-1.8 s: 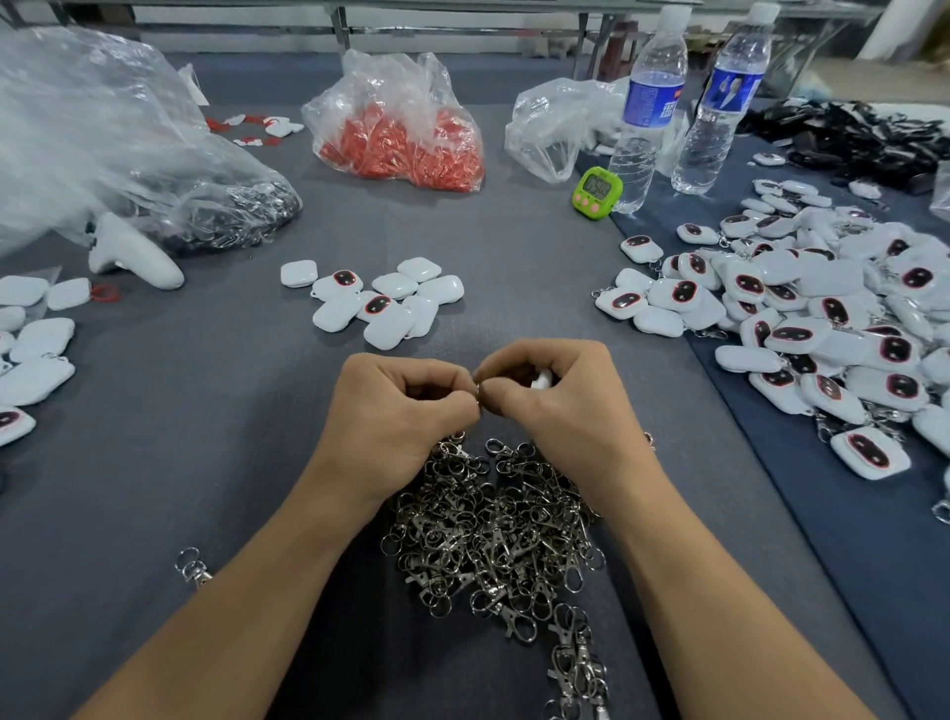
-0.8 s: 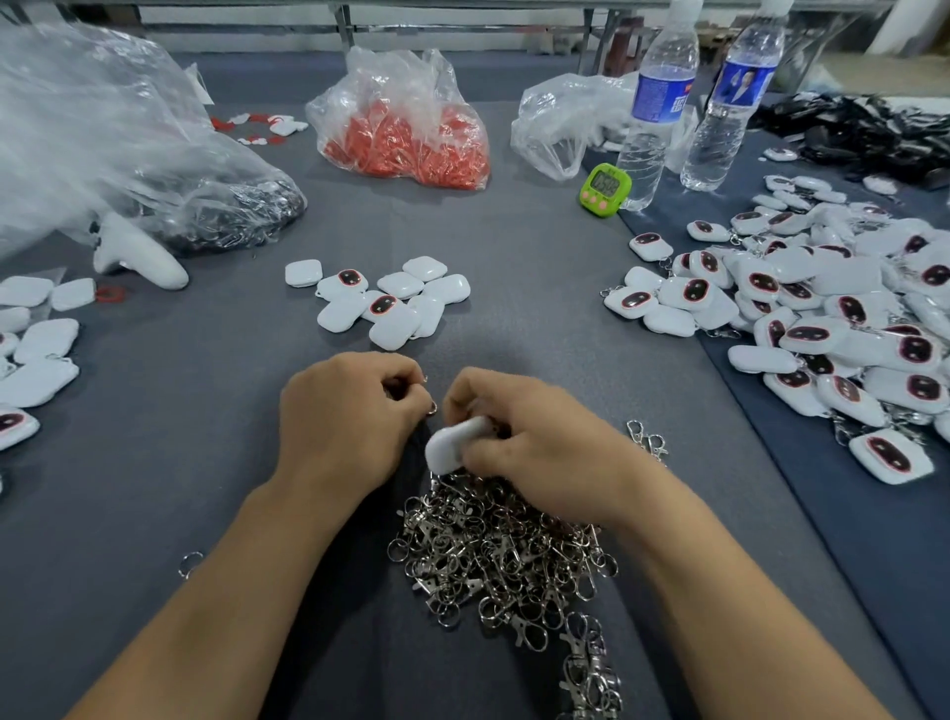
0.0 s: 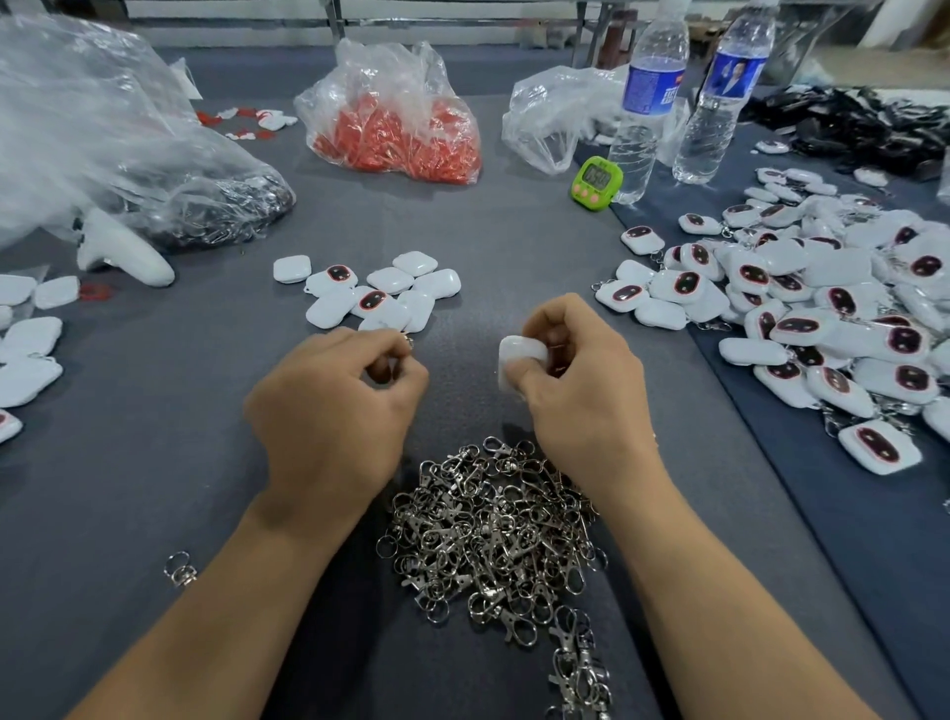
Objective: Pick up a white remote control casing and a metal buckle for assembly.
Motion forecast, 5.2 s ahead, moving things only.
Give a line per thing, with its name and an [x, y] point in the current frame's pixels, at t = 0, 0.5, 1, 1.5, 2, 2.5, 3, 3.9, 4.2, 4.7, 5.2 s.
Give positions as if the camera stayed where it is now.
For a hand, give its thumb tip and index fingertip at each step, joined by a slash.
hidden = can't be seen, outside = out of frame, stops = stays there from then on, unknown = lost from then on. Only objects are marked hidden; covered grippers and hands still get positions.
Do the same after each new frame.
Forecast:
white remote casing: [521, 361] [496, 373] [496, 391] [496, 391] [509, 376] [504, 382] [510, 366] [508, 364] [497, 374] [511, 362] [510, 368]
metal buckle with ring: [404, 343] [458, 407] [463, 415] [459, 407] [475, 377] [465, 393] [474, 372] [471, 370] [462, 388] [477, 363] [471, 392]
left hand: [401, 359]/[402, 364] [475, 422]/[477, 410] [475, 424]/[488, 392] [472, 416]/[468, 414] [479, 384]/[483, 372] [468, 405]/[457, 414] [479, 371]/[490, 360] [476, 372]/[488, 391] [460, 392]/[449, 416] [483, 372]/[497, 362] [481, 366]/[493, 359]
right hand: [510, 351]/[518, 340] [504, 354]/[494, 338] [504, 373]/[487, 371] [505, 376]/[488, 379] [513, 370]/[499, 363] [510, 371]/[496, 369] [513, 360]/[502, 351] [513, 356]/[498, 347] [504, 360]/[490, 355] [512, 356]/[496, 345] [512, 361]/[497, 351]

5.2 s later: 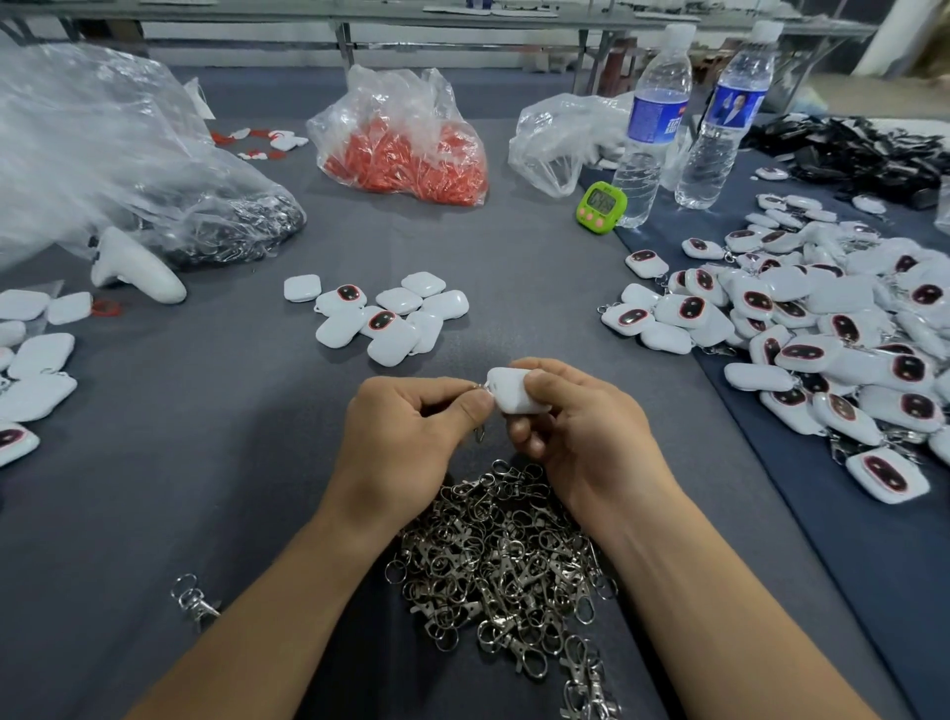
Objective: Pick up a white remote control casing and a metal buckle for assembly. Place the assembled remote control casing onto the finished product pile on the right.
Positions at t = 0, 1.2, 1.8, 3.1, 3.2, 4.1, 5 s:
white remote casing: [518, 390] [512, 394] [518, 388] [514, 397] [520, 400] [722, 350] [722, 350]
metal buckle with ring: [481, 416] [478, 408] [470, 404] [464, 395] [468, 397] hidden hidden
white remote casing: [393, 343] [393, 343] [393, 343] [393, 343] [393, 343] [394, 339] [491, 383]
left hand: [490, 389]/[504, 383] [474, 413]/[456, 449] [478, 414]/[478, 396] [469, 395]/[462, 400] [467, 392]/[462, 398] [437, 400]/[411, 341] [452, 368]/[469, 343]
right hand: [520, 384]/[505, 374] [517, 383]/[506, 375] [524, 386]/[512, 366] [526, 417]/[504, 391] [530, 415]/[509, 392] [550, 388]/[550, 361] [473, 394]/[462, 392]

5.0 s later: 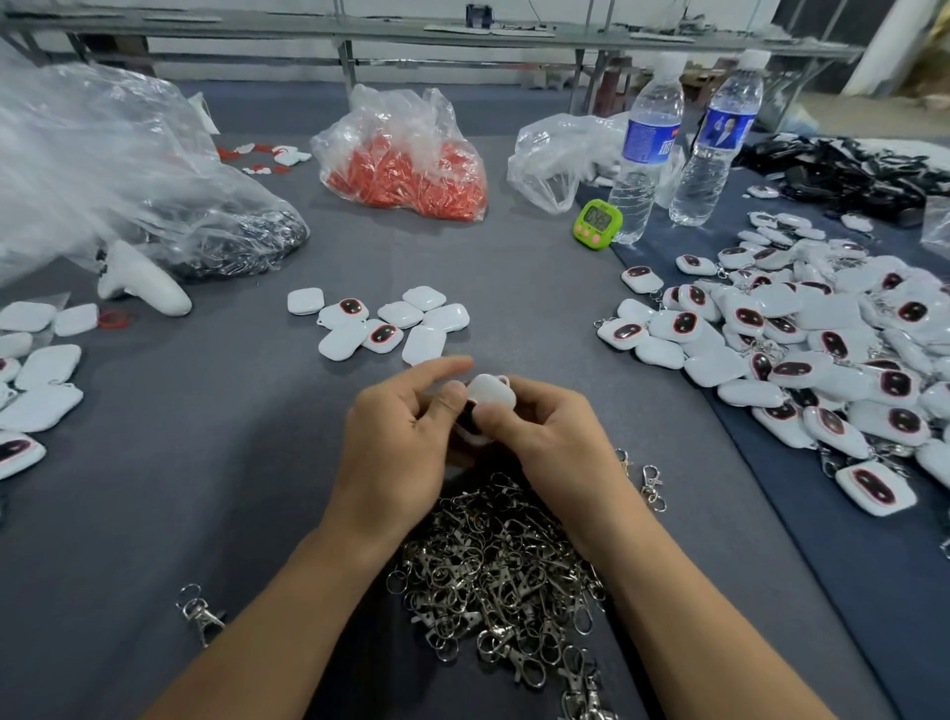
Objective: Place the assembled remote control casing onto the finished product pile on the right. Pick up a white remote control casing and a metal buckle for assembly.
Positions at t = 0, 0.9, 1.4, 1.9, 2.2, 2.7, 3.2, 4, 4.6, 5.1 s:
white remote casing: [491, 396] [544, 408] [535, 411] [545, 406] [536, 411] [540, 411] [544, 412] [534, 408] [501, 391] [493, 409]
metal buckle with ring: hidden [478, 455] [475, 438] [480, 421] [481, 415] [482, 417] [493, 430] [385, 385] [453, 434] [459, 438]
white remote casing: [472, 426] hidden hidden hidden hidden hidden hidden hidden [531, 387] [511, 417]
left hand: [453, 381]/[470, 357] [475, 417]/[483, 419] [466, 428]/[471, 398] [478, 414]/[483, 399] [474, 412]/[482, 400] [477, 423]/[480, 406] [491, 437]/[495, 426] [398, 385]/[397, 358] [459, 445]/[458, 439] [461, 448]/[468, 433]
right hand: [473, 407]/[462, 405] [494, 429]/[498, 424] [472, 428]/[480, 423] [482, 417]/[486, 418] [482, 420]/[483, 421] [486, 418]/[486, 412] [498, 427]/[486, 431] [512, 434]/[514, 410] [482, 417]/[480, 381] [488, 401]/[501, 393]

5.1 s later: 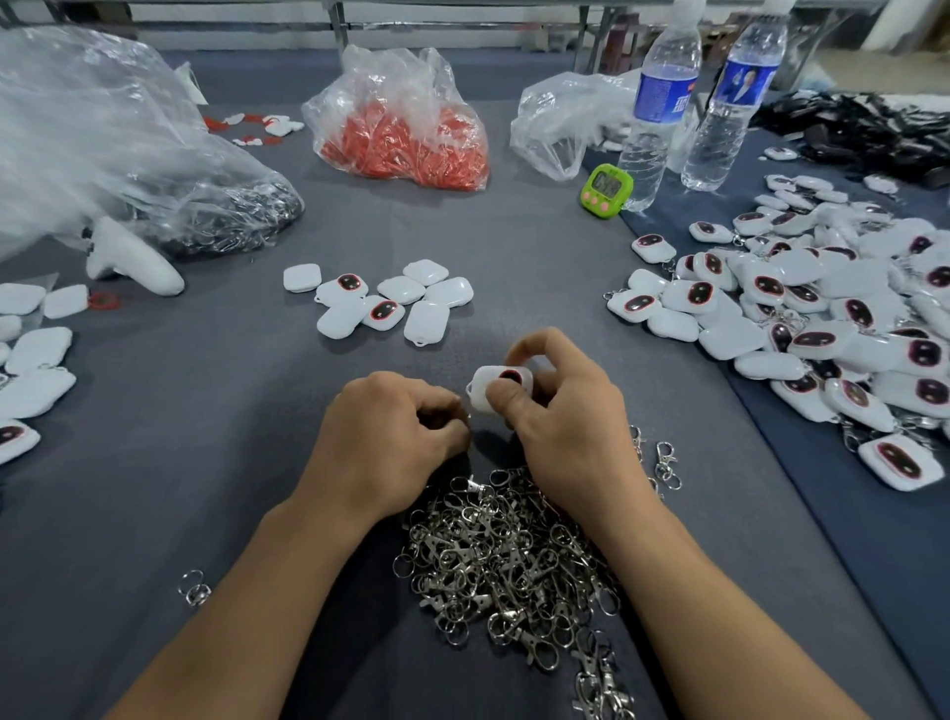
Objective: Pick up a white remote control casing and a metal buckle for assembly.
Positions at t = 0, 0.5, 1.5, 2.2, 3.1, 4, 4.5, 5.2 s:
white remote casing: [500, 387] [499, 399] [519, 390] [524, 370] [539, 372] [527, 398] [515, 391] [539, 375]
metal buckle with ring: [465, 417] [468, 426] [489, 420] [489, 410] [503, 383] [496, 411] [480, 407] [510, 406]
white remote casing: [519, 395] [498, 424] hidden hidden hidden [363, 340] stops
left hand: [467, 428]/[475, 412] [472, 430]/[478, 420] [485, 405]/[498, 395] [494, 375]/[521, 392] [498, 388]/[520, 396] [472, 403]/[487, 396] [487, 415]/[489, 401] [511, 379]/[525, 382]
right hand: [495, 378]/[508, 370] [492, 386]/[498, 381] [524, 373]/[513, 372] [528, 356]/[517, 353] [542, 356]/[527, 354] [526, 370]/[512, 378] [516, 371]/[503, 366] [546, 362]/[533, 353]

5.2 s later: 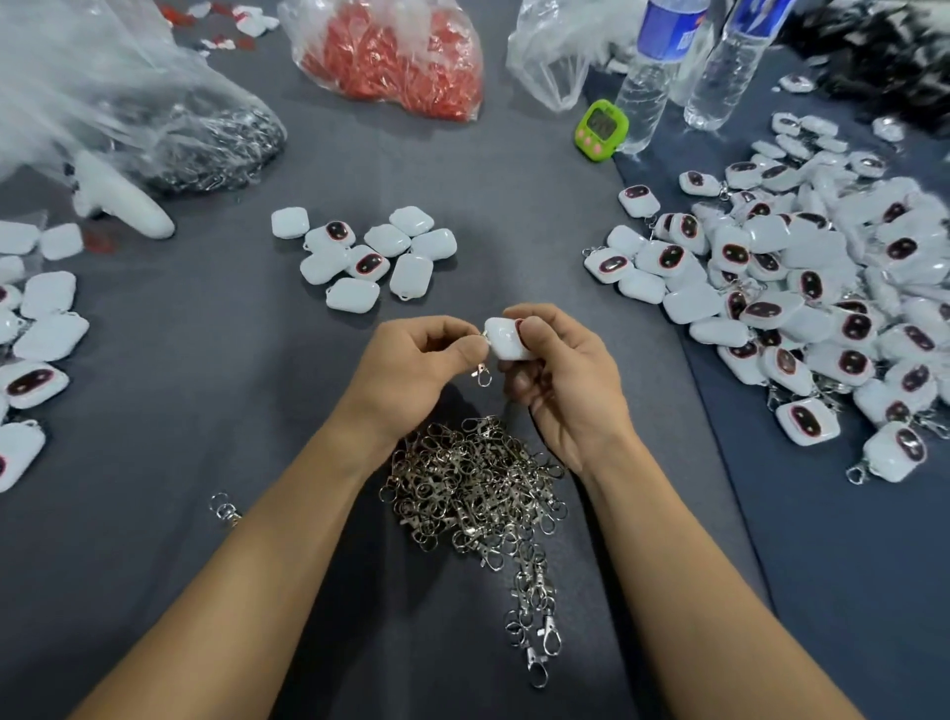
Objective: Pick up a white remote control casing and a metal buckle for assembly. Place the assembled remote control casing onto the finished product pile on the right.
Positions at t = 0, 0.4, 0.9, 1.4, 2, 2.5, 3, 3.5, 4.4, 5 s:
white remote casing: [509, 338] [517, 339] [510, 339] [479, 350] hidden hidden hidden hidden hidden hidden
metal buckle with ring: [481, 368] [488, 346] [479, 341] [429, 329] hidden hidden hidden hidden hidden hidden
white remote casing: [352, 295] [352, 295] [352, 295] [352, 295] [381, 302] [405, 307] [525, 302] [575, 294] [550, 314] [569, 306]
metal buckle with ring: hidden hidden hidden hidden hidden hidden hidden [540, 359] [508, 316] [521, 308]
left hand: [484, 343]/[494, 349] [491, 350]/[497, 355] [481, 339]/[490, 326] [434, 336]/[439, 304] [414, 311]/[403, 273] [438, 285]/[435, 262] [498, 303]/[504, 296] [548, 384]/[558, 272] [501, 304]/[499, 250] [526, 324]/[524, 305]
right hand: [517, 326]/[505, 320] [522, 326]/[513, 318] [514, 326]/[510, 320] [474, 361]/[465, 340] [588, 341]/[606, 270] [492, 334]/[474, 300] [499, 308]/[510, 298] [563, 277]/[563, 266] [512, 324]/[500, 298] [526, 314]/[526, 305]

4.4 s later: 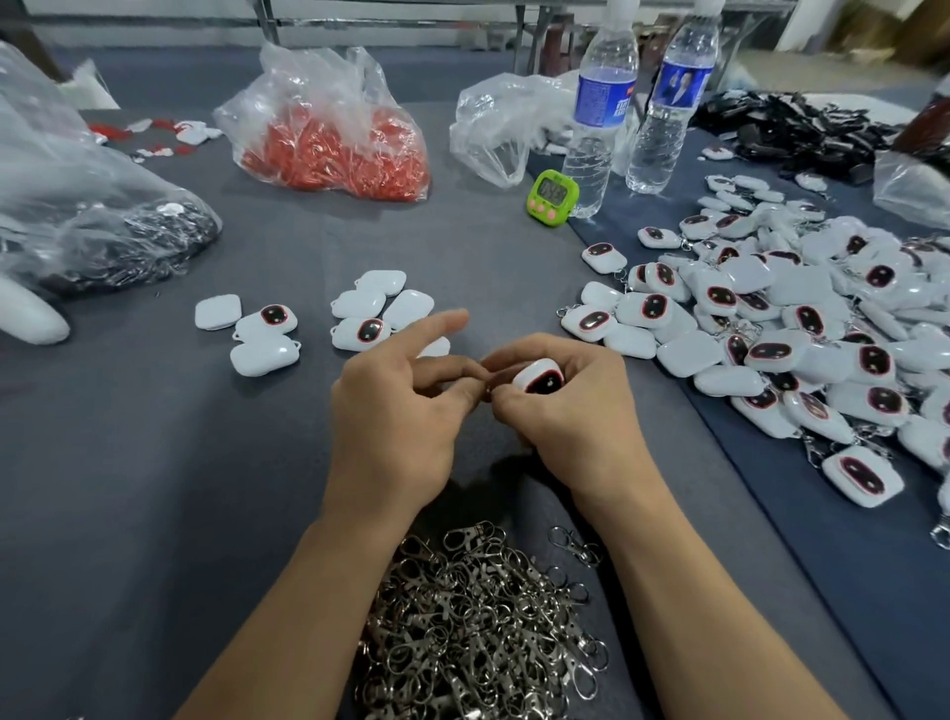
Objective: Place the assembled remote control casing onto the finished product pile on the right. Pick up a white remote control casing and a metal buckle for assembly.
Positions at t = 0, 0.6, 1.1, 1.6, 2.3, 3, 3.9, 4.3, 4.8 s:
white remote casing: [539, 380] [562, 368] [556, 372] [545, 379] [553, 396] [544, 384] [544, 412] [534, 386] [528, 389]
metal buckle with ring: [487, 389] [502, 378] [497, 383] [481, 372] [497, 395] [485, 403] [491, 430] [375, 333] [500, 421]
left hand: [477, 376]/[467, 313] [511, 397]/[506, 373] [505, 393]/[506, 369] [478, 362]/[481, 342] [494, 379]/[503, 365] [482, 399]/[490, 382] [485, 432]/[496, 421] [367, 333]/[370, 333] [503, 428]/[502, 416]
right hand: [493, 398]/[475, 368] [509, 384]/[509, 372] [506, 393]/[504, 380] [485, 378]/[488, 370] [497, 399]/[493, 389] [488, 409]/[483, 397] [502, 434]/[492, 425] [509, 410]/[490, 369] [504, 391]/[493, 366]

